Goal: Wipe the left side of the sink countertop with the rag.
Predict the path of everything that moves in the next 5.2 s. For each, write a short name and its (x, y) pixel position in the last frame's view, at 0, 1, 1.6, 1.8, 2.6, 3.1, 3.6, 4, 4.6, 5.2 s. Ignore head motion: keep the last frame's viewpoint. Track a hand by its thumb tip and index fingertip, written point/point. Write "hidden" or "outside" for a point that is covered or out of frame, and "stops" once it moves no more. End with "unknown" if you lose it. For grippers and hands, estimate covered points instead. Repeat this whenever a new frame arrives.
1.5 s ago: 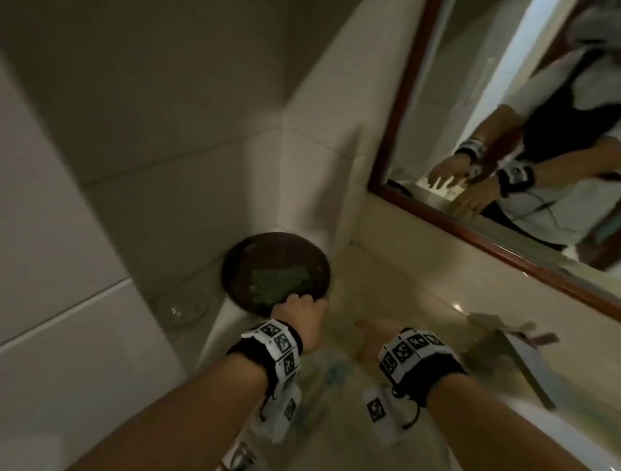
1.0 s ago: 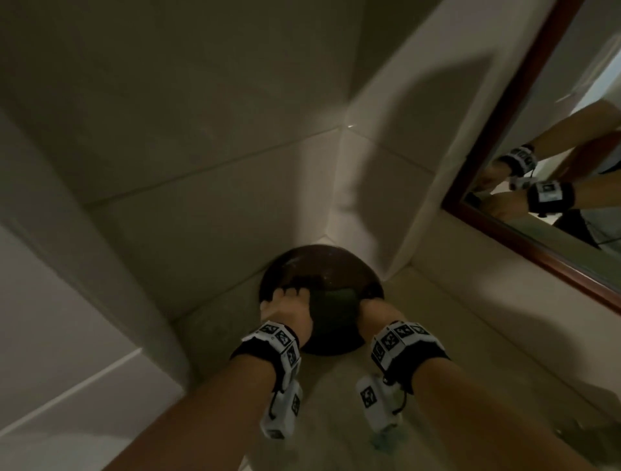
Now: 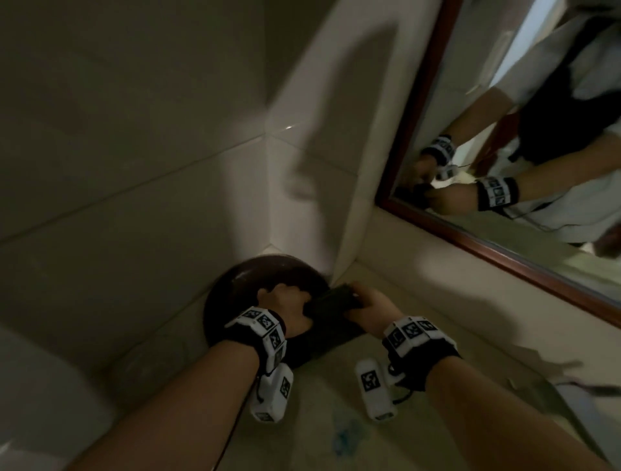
dark green rag: (328, 313) (446, 326) (440, 332) (442, 333) (460, 345) (475, 337) (423, 341) (466, 339) (477, 321) (416, 336)
left hand: (309, 319)/(310, 301) (371, 333)/(381, 295) (363, 331)/(368, 307) (363, 337)/(366, 316) (365, 340)/(365, 319) (366, 340)/(363, 318) (367, 341)/(364, 319) (363, 343)/(365, 319) (360, 328)/(366, 302) (352, 338)/(352, 306)
right hand: (345, 312)/(342, 289) (452, 356)/(443, 325) (445, 362)/(436, 330) (452, 358)/(438, 331) (438, 362)/(446, 336) (484, 353)/(482, 331) (433, 352)/(420, 331) (451, 348)/(468, 331) (478, 331)/(480, 318) (423, 350)/(408, 330)

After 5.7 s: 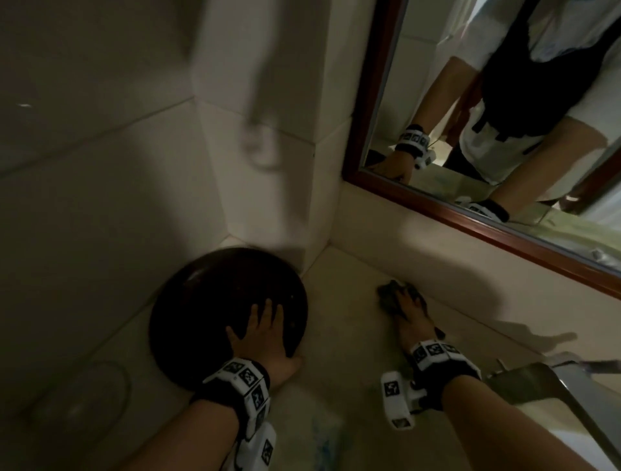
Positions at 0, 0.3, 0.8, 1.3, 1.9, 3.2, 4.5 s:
dark green rag: (400, 299) (346, 282) (334, 347) (361, 274) (333, 327) (423, 370) (449, 331)
left hand: (303, 352)/(280, 303) (299, 353)/(281, 302) (302, 353)/(282, 302) (301, 353)/(282, 301) (305, 352)/(282, 303) (324, 370)/(298, 326) (293, 366)/(297, 320)
right hand: (389, 302)/(393, 284) (344, 292)/(341, 271) (347, 343)/(333, 351) (356, 276)/(350, 263) (315, 349)/(292, 333) (435, 368)/(416, 354) (465, 346)/(453, 315)

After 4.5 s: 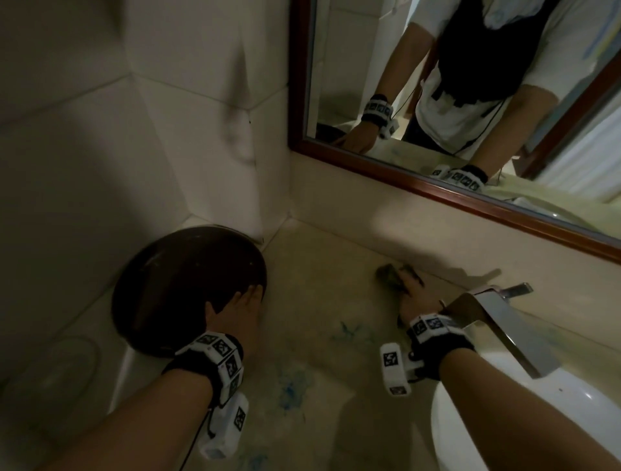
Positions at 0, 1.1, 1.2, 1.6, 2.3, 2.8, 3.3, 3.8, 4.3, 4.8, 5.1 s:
dark green rag: (396, 280) (400, 311) (393, 317) (349, 350) (373, 338) (360, 345) (413, 318) (391, 331) (386, 327) (369, 350) (408, 335)
left hand: (256, 323)/(258, 283) (287, 336)/(292, 295) (284, 337)/(288, 296) (286, 344)/(292, 301) (267, 337)/(274, 295) (276, 336)/(281, 293) (276, 335)/(283, 292) (273, 345)/(279, 303) (273, 342)/(280, 298) (274, 339)/(278, 300) (265, 345)/(267, 305)
right hand: (409, 290)/(399, 266) (391, 340)/(401, 303) (393, 347)/(388, 307) (368, 376)/(341, 353) (392, 330)/(385, 308) (375, 369)/(364, 335) (416, 326)/(412, 298) (385, 343)/(380, 319) (384, 334)/(393, 305) (377, 354)/(366, 332) (401, 348)/(411, 318)

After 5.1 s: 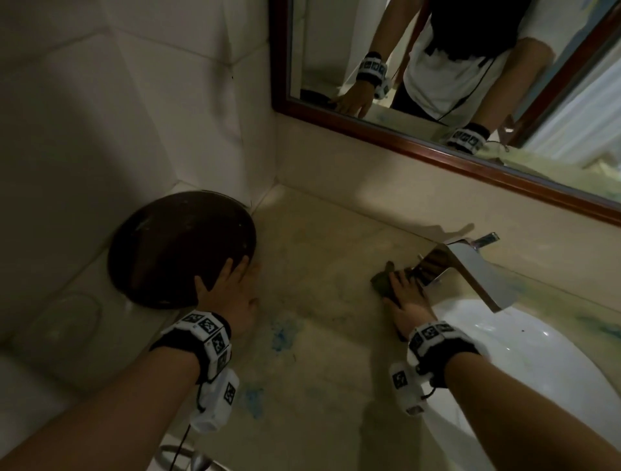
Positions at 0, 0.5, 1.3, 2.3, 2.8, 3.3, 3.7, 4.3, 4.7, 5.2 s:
dark green rag: (389, 286) (350, 299) (330, 312) (389, 273) (293, 308) (369, 262) (295, 265) (316, 254) (296, 245) (260, 311)
left hand: (258, 296)/(258, 261) (244, 303)/(244, 266) (222, 311)/(219, 275) (223, 309)/(221, 274) (216, 307)/(220, 274) (200, 303)/(216, 272) (202, 295)/(209, 267) stops
right hand: (383, 297)/(392, 271) (344, 319)/(338, 285) (339, 312)/(336, 285) (384, 275)/(395, 256) (315, 322)/(284, 301) (375, 274)/(371, 249) (290, 281)/(292, 254) (332, 260)/(315, 239) (280, 263)/(291, 238) (282, 309)/(253, 310)

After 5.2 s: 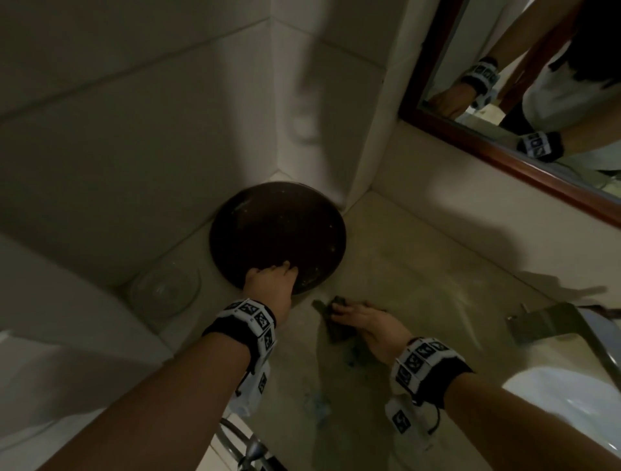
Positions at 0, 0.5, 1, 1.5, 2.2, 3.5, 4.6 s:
dark green rag: (339, 320) (425, 272) (320, 275) (365, 288) (379, 314) (400, 356) (369, 332)
round dark brown tray: (278, 238) (280, 230) (281, 224) (280, 231) (280, 238) stops
left hand: (287, 292)/(296, 263) (292, 273)/(305, 236) (301, 264)/(298, 205) (299, 279)/(299, 233) (319, 307)/(322, 264) (312, 362)/(309, 317) (283, 381)/(277, 340)
right hand: (361, 323)/(332, 316) (429, 287)/(430, 260) (330, 295)/(313, 262) (378, 288)/(355, 268) (384, 337)/(378, 302) (423, 375)/(397, 343) (383, 364)/(365, 322)

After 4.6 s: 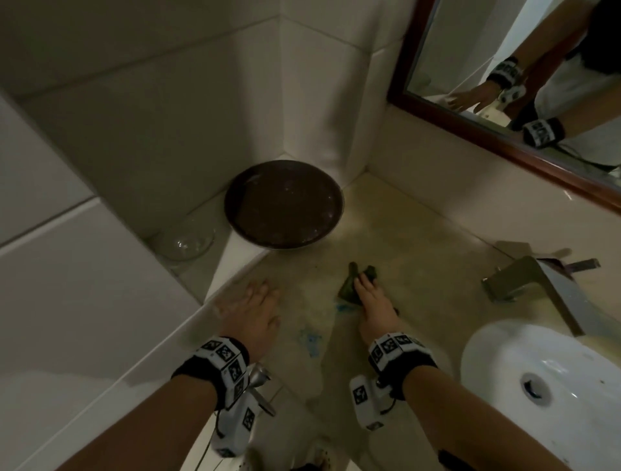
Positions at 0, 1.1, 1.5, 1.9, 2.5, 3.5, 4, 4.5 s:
dark green rag: (357, 284) (295, 274) (347, 268) (366, 260) (332, 306) (270, 272) (274, 324) (288, 271)
left hand: (281, 312)/(278, 285) (247, 307)/(238, 270) (246, 306)/(240, 270) (246, 307)/(239, 272) (246, 305)/(239, 273) (244, 300)/(239, 271) (234, 307)/(230, 271) (229, 340)/(229, 302)
right hand: (368, 310)/(354, 276) (314, 288)/(289, 268) (367, 262)/(342, 248) (362, 282)/(367, 254) (358, 300)/(327, 284) (273, 292)/(267, 265) (287, 330)/(275, 315) (280, 295)/(276, 266)

